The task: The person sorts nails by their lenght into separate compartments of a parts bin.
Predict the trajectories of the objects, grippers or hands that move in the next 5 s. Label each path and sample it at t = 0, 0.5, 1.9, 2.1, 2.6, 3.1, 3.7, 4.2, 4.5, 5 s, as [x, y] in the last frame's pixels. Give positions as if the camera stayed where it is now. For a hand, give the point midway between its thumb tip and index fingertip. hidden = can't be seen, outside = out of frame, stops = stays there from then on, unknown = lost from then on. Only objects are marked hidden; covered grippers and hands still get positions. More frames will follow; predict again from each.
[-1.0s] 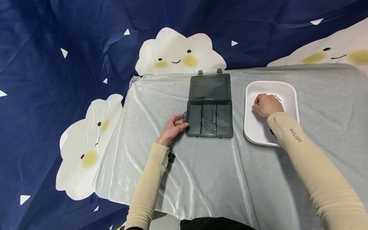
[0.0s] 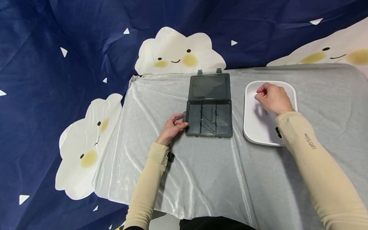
short brass nail: [259, 93] [253, 90] [229, 104] [227, 105] [226, 110] [219, 119] stops
right hand: [264, 94] [259, 92] [235, 104] [234, 106] [232, 110] [232, 110] [256, 86] [269, 101] [271, 108] [270, 110]

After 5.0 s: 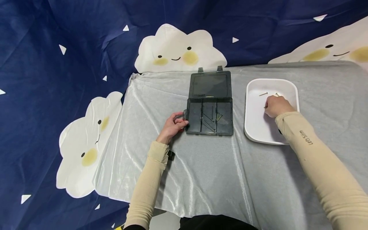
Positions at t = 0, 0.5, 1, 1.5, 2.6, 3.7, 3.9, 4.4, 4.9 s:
short dark nail: [265, 107] [265, 108] [266, 108] [265, 107] [264, 98] [252, 95] [249, 96] [239, 103] [230, 109]
right hand: [271, 109] [270, 111] [270, 111] [269, 111] [269, 100] [259, 97] [256, 98] [246, 104] [237, 111]

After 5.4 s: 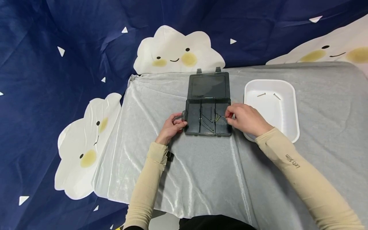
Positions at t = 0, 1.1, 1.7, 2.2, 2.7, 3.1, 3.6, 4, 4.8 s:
right hand: [232, 118] [232, 115] [241, 108] [261, 91] [275, 90] [275, 99] [275, 100] [276, 103] [272, 108]

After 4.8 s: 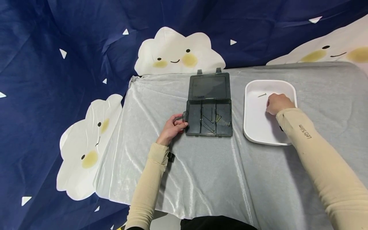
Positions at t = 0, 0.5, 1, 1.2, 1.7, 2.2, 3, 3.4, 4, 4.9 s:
short brass nail: hidden hidden hidden [264, 104] [263, 101] [262, 99] [256, 95] [249, 94] [236, 98] [226, 106]
right hand: [273, 108] [271, 108] [270, 107] [270, 106] [268, 102] [267, 99] [261, 94] [254, 93] [241, 98] [231, 106]

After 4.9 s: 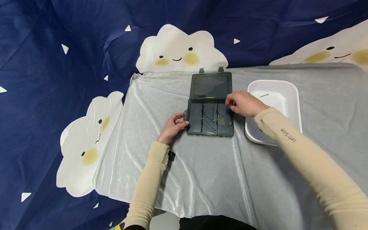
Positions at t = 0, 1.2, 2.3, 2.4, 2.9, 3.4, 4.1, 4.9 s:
short brass nail: [229, 105] [221, 106] stops
short brass nail: [264, 95] [264, 95] [264, 95] [264, 95] [262, 96] [263, 99] [260, 106] [261, 105]
right hand: [233, 105] [239, 99] [268, 94] [270, 95] [267, 98] [268, 101] [267, 107] [266, 107]

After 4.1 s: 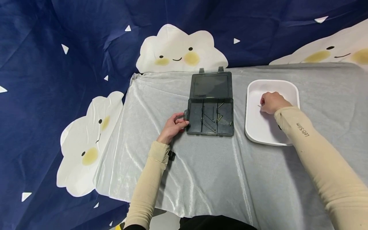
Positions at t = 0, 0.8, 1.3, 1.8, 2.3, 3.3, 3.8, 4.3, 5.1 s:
short brass nail: [260, 106] [261, 105] [263, 101] [263, 98] [263, 94] [255, 90] [250, 90] [241, 96] [230, 105]
right hand: [267, 107] [266, 107] [268, 103] [270, 99] [270, 94] [259, 90] [254, 90] [246, 95] [237, 107]

